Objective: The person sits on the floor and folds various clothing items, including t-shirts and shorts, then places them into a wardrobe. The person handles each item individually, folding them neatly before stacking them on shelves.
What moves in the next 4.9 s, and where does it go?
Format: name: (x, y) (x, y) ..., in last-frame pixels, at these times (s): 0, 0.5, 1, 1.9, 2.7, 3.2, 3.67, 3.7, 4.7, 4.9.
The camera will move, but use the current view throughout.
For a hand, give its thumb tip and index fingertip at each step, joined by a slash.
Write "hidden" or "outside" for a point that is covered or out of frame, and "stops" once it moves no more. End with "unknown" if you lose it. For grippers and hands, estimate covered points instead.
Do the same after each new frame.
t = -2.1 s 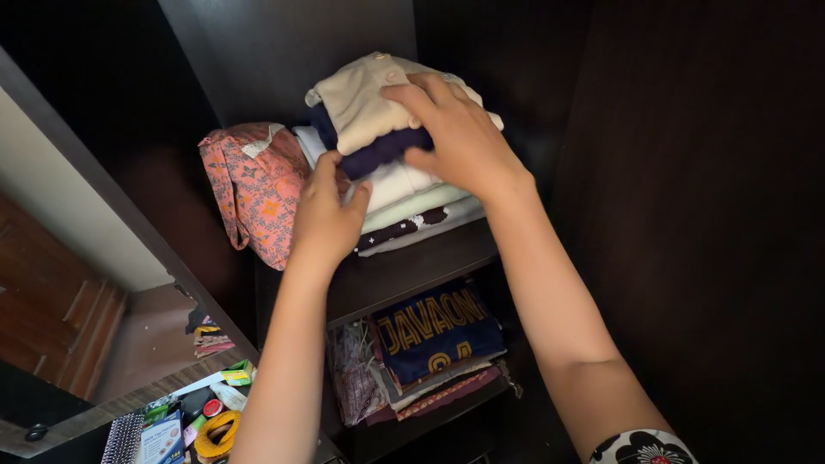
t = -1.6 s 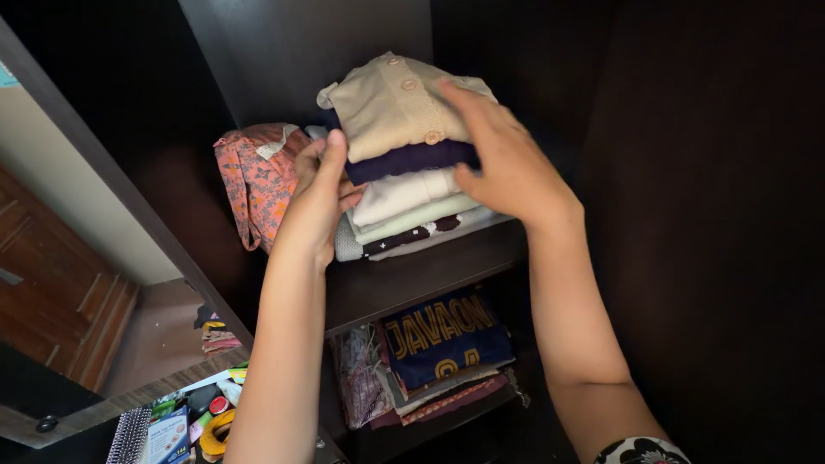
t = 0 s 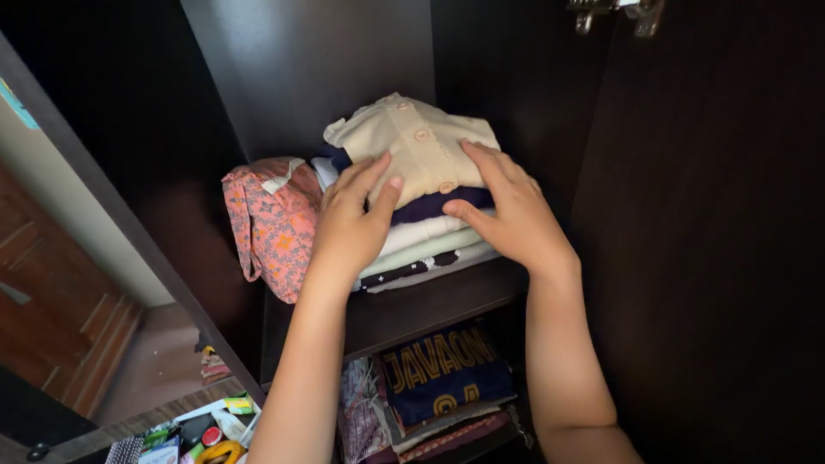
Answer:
folded beige buttoned top with navy garment: (412, 152) (464, 161) stops
left hand: (396, 180)/(386, 153) (375, 426)/(379, 402) outside unknown
right hand: (444, 206)/(467, 140) (519, 405)/(500, 379) outside outside outside outside outside outside outside outside

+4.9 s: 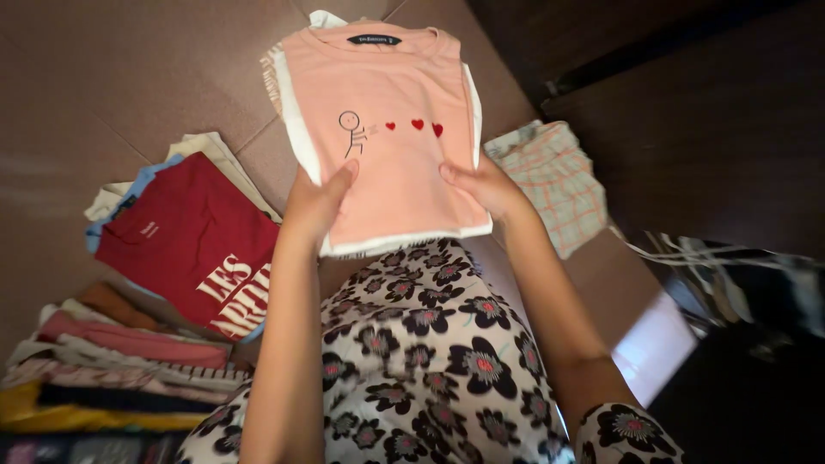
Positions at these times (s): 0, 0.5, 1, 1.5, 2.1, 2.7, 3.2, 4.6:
right hand: (443, 168)/(443, 143) outside/(674, 393) unknown

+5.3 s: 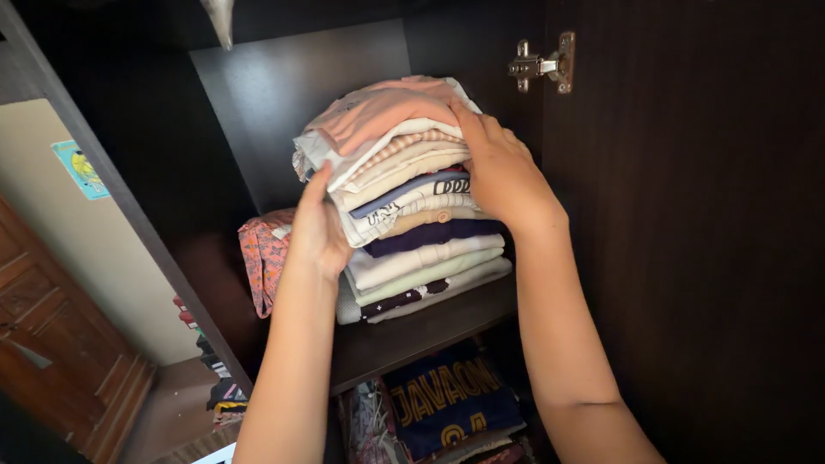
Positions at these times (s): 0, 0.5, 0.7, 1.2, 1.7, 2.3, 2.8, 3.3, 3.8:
stack of folded shirts with peach heart T-shirt on top: (391, 152) (392, 153) (390, 155) (390, 161) (391, 159) (399, 163) (404, 158) (403, 158) (411, 166)
left hand: (324, 167)/(356, 163) (381, 243)/(293, 190) (390, 235)/(298, 188) (364, 262)/(299, 204) (324, 154)/(341, 152) (363, 166)/(348, 122) (362, 185)/(361, 164) (350, 221)/(340, 196) (362, 398)/(359, 373)
right hand: (473, 162)/(458, 102) (448, 213)/(453, 101) (458, 207)/(454, 105) (466, 190)/(459, 117) (458, 206)/(452, 144) (454, 165)/(445, 103) (481, 159)/(465, 116) (486, 191)/(487, 145) (542, 302)/(533, 301)

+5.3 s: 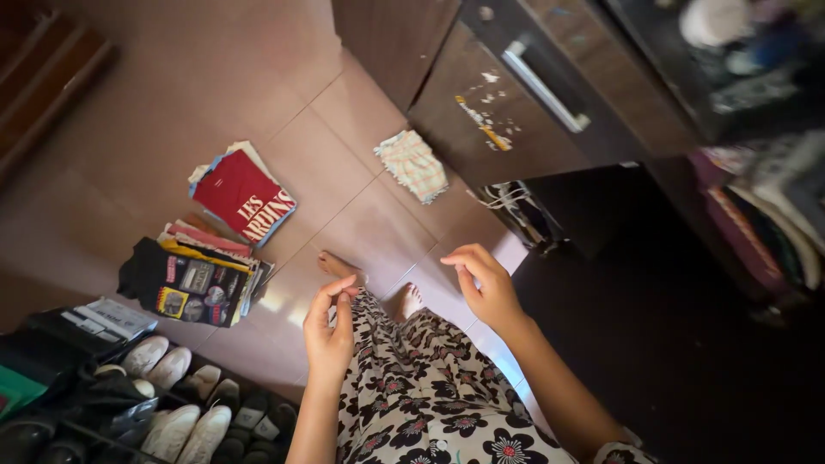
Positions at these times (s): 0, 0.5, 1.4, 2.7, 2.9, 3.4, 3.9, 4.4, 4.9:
stack of folded shorts with plaid pair on top: (412, 165) (412, 165) (403, 153) (397, 144) stops
left hand: (346, 295)/(352, 279) (338, 220)/(342, 211) (390, 159)/(379, 157) (331, 238)/(324, 226) (314, 252)/(309, 242) (271, 270)/(269, 263) (279, 232)/(277, 228) (275, 230)/(273, 226) (271, 236)/(271, 232)
right hand: (460, 266)/(446, 259) (413, 202)/(407, 194) (423, 170)/(436, 163) (371, 255)/(356, 239) (358, 265)/(346, 250) (313, 232)/(304, 217) (348, 198)/(344, 197) (352, 181)/(349, 179) (307, 212)/(304, 209)

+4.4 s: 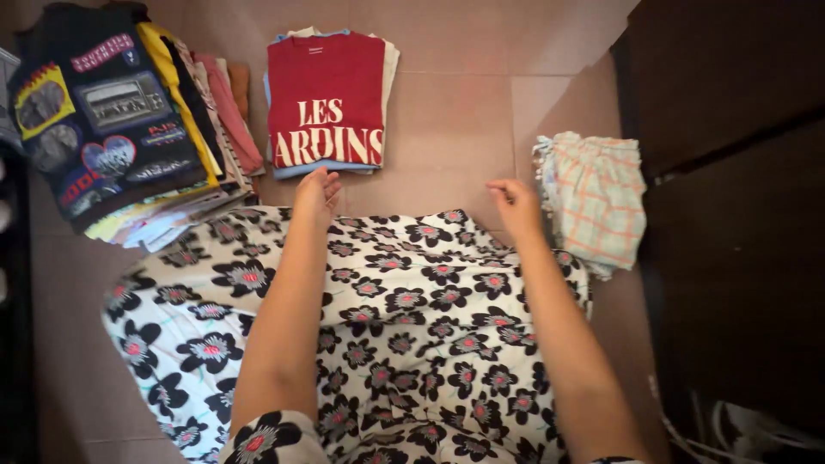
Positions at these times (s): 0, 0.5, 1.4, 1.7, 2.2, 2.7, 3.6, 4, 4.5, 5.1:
red Les Jardins T-shirt: (326, 103) (326, 103) (322, 91) (397, 150) (458, 73) (450, 133) (440, 127) stops
light blue T-shirt with white shirt underneath: (322, 169) (322, 169) (322, 169) (322, 169) (322, 169) (322, 169) (320, 103) stops
left hand: (321, 171)/(325, 167) (308, 175)/(313, 173) (262, 132)/(265, 125) (309, 103)/(317, 106) (397, 116)/(399, 119) (399, 181)/(393, 181) (297, 179)/(302, 183) (282, 170)/(285, 172) (290, 173)/(287, 174) (281, 164)/(273, 162)
right hand: (492, 192)/(489, 186) (386, 177)/(386, 171) (390, 110)/(385, 95) (470, 72)/(465, 68) (526, 117)/(525, 115) (496, 199)/(503, 193) (367, 163)/(380, 160) (368, 148)/(376, 150) (377, 153)/(386, 153) (371, 160)/(380, 165)

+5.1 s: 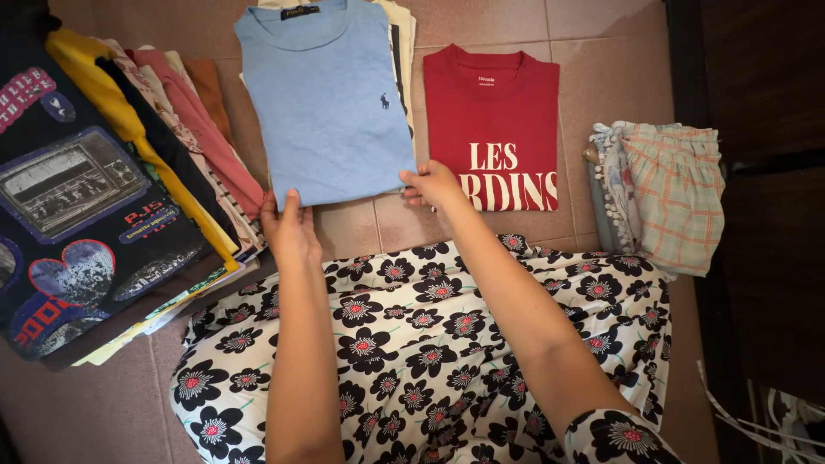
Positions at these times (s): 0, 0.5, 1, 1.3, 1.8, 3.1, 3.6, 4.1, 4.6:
light blue T-shirt with white shirt underneath: (329, 106) (347, 129) (530, 43) (535, 67) (496, 118) (488, 130) (490, 133) (489, 135) (496, 134)
left hand: (291, 194)/(276, 188) (272, 196)/(276, 166) (431, 59)/(439, 42) (453, 123)/(460, 106) (449, 182)/(448, 181) (446, 211)/(432, 206) (447, 216)/(436, 197) (431, 238)/(431, 227) (313, 195)/(294, 199)
right hand: (403, 173)/(412, 174) (453, 151)/(437, 142) (681, 18)/(671, 21) (612, 129)/(599, 114) (546, 186)/(542, 185) (535, 197)/(554, 206) (543, 198)/(553, 197) (523, 199)/(530, 198) (397, 173)/(413, 160)

